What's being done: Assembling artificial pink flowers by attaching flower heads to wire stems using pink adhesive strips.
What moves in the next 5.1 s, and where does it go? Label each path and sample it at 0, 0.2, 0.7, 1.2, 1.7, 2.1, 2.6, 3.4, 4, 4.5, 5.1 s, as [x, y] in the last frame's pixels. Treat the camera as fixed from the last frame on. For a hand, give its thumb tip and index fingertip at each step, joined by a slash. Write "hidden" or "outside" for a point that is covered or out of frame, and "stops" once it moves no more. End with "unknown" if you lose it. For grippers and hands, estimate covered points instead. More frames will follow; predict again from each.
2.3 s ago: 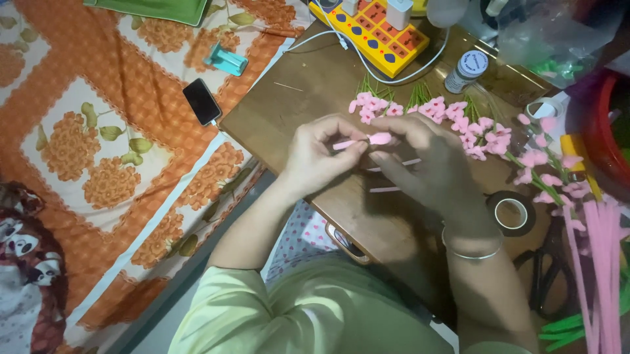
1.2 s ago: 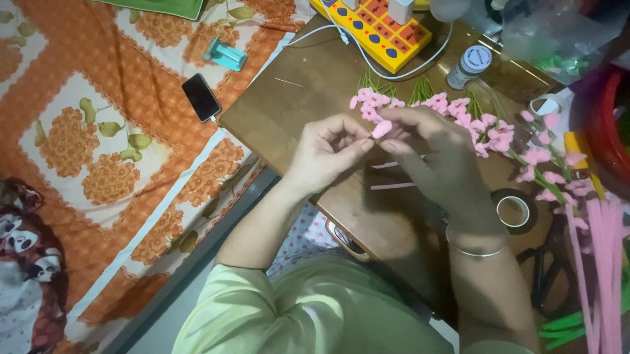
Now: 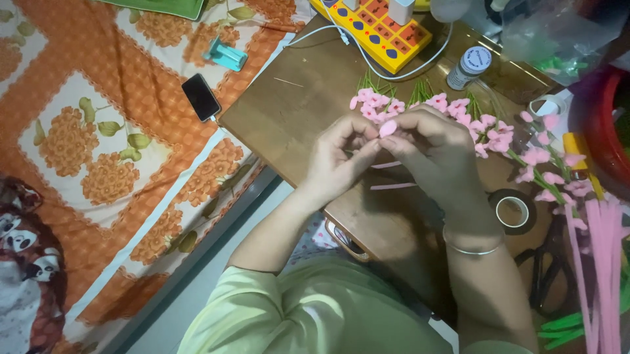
pink flower bud on wire stem: [387, 129] [386, 131] [386, 130] [388, 131] [389, 133] [388, 132] [389, 127] [397, 129] [400, 125] stops
left hand: [381, 141]/[378, 134] [383, 141]/[377, 139] [382, 139]/[377, 135] [385, 140]/[383, 136] [384, 146]/[378, 141] [384, 144]/[376, 140] [383, 143]/[380, 139] [381, 145]/[380, 139] [383, 147]/[381, 146] stops

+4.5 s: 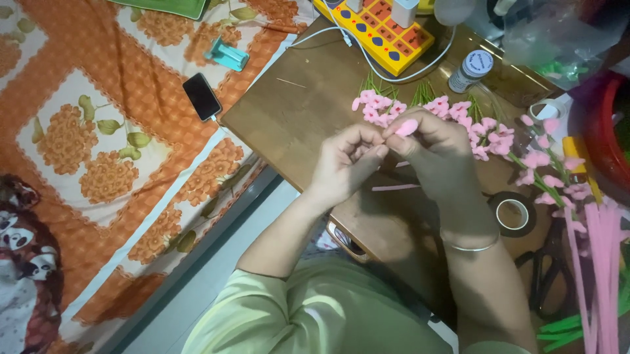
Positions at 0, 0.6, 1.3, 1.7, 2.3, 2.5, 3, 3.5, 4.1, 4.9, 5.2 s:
pink flower bud on wire stem: [406, 128] [405, 127] [407, 126] [402, 129] [404, 129] [401, 125] [401, 126] [404, 122] [408, 125] [422, 122] [426, 115]
right hand: [385, 137]/[386, 138] [387, 134]/[387, 129] [387, 134]/[395, 135] [383, 137]/[389, 135] [384, 137]/[386, 139] [388, 139]/[386, 125] [383, 138]/[391, 136] [387, 129]/[386, 131] [371, 148]/[376, 127] [391, 130]/[390, 132] [396, 124]/[394, 123]

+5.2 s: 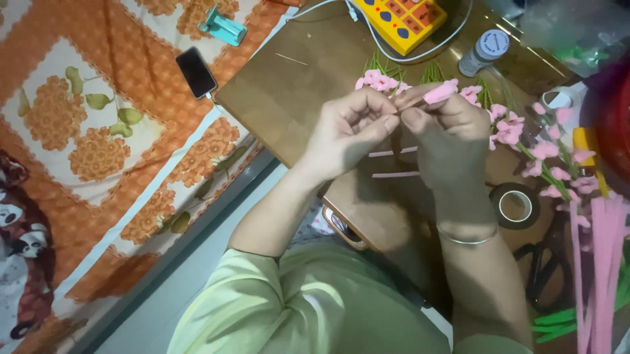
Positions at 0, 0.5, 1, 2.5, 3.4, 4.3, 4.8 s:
pink flower bud on wire stem: [438, 94] [438, 99] [435, 104] [430, 100] [428, 104] [372, 67] [406, 91]
left hand: [393, 121]/[394, 118] [394, 124]/[394, 119] [391, 128]/[389, 120] [389, 125]/[391, 116] [387, 133]/[384, 124] [362, 106]/[357, 108] [383, 118]/[379, 115]
right hand: [405, 104]/[402, 103] [399, 105]/[401, 110] [398, 107]/[399, 108] [389, 113]/[393, 107] [392, 113]/[390, 114] [445, 216]/[450, 205] [422, 142]/[414, 126]

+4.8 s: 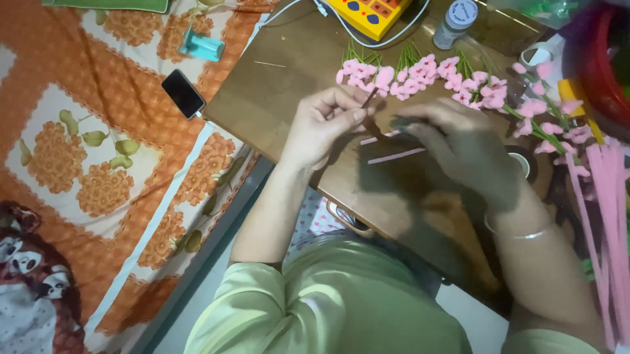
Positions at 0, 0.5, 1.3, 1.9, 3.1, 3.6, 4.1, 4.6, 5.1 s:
pink flower bud on wire stem: [383, 80] [388, 94] [364, 72] [381, 83] [386, 77] [388, 79] [390, 77] [392, 79] [383, 79]
small metal thread snips: [406, 123] [384, 124] [403, 154] [417, 175] stops
left hand: [365, 110]/[361, 108] [364, 119]/[361, 116] [351, 107]/[351, 104] [366, 119]/[366, 118] [373, 120]/[373, 114] [374, 118]/[373, 117] [373, 116]/[378, 118] [374, 119]/[375, 117] [373, 118]/[370, 112]
right hand: [406, 126]/[396, 112] [377, 136]/[374, 119] [417, 188]/[411, 170] [359, 112]/[365, 116] [364, 107]/[374, 111] [370, 111]/[381, 113] [370, 108]/[380, 111] [370, 104]/[377, 110] [361, 109]/[373, 111]

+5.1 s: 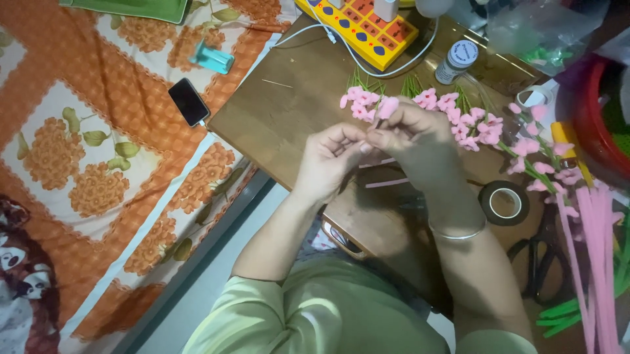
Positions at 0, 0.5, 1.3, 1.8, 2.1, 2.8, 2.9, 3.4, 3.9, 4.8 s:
pink flower bud on wire stem: [387, 109] [394, 107] [412, 103] [373, 129] [356, 119] [353, 113] [353, 113] [353, 112] [350, 111] [348, 107]
left hand: [374, 145]/[372, 139] [371, 144]/[370, 140] [378, 151]/[366, 130] [374, 140]/[371, 129] [363, 127]/[359, 124] stops
right hand: [363, 136]/[375, 140] [370, 132]/[367, 126] [377, 121]/[386, 130] [358, 153]/[368, 155] [358, 144]/[364, 143] [355, 145]/[361, 147] [356, 142]/[362, 147] [354, 141]/[361, 146] [356, 139]/[359, 143] [359, 138]/[360, 144]

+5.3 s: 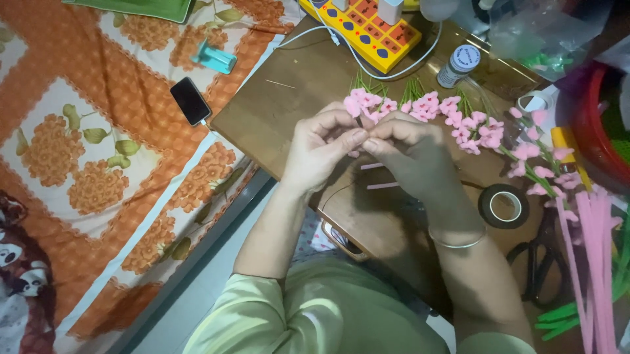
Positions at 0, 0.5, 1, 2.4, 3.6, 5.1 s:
pink flower bud on wire stem: [352, 108] [348, 109] [350, 100] [342, 100] [348, 97] [351, 152]
left hand: [366, 129]/[364, 127] [366, 130]/[361, 131] [361, 126]/[358, 127] [363, 122]/[355, 124] [358, 122]/[359, 117] [334, 151]/[330, 116]
right hand: [362, 140]/[366, 146] [355, 142]/[360, 152] [360, 140]/[361, 147] [366, 134]/[366, 135] [364, 136]/[365, 143] [485, 136]/[490, 173]

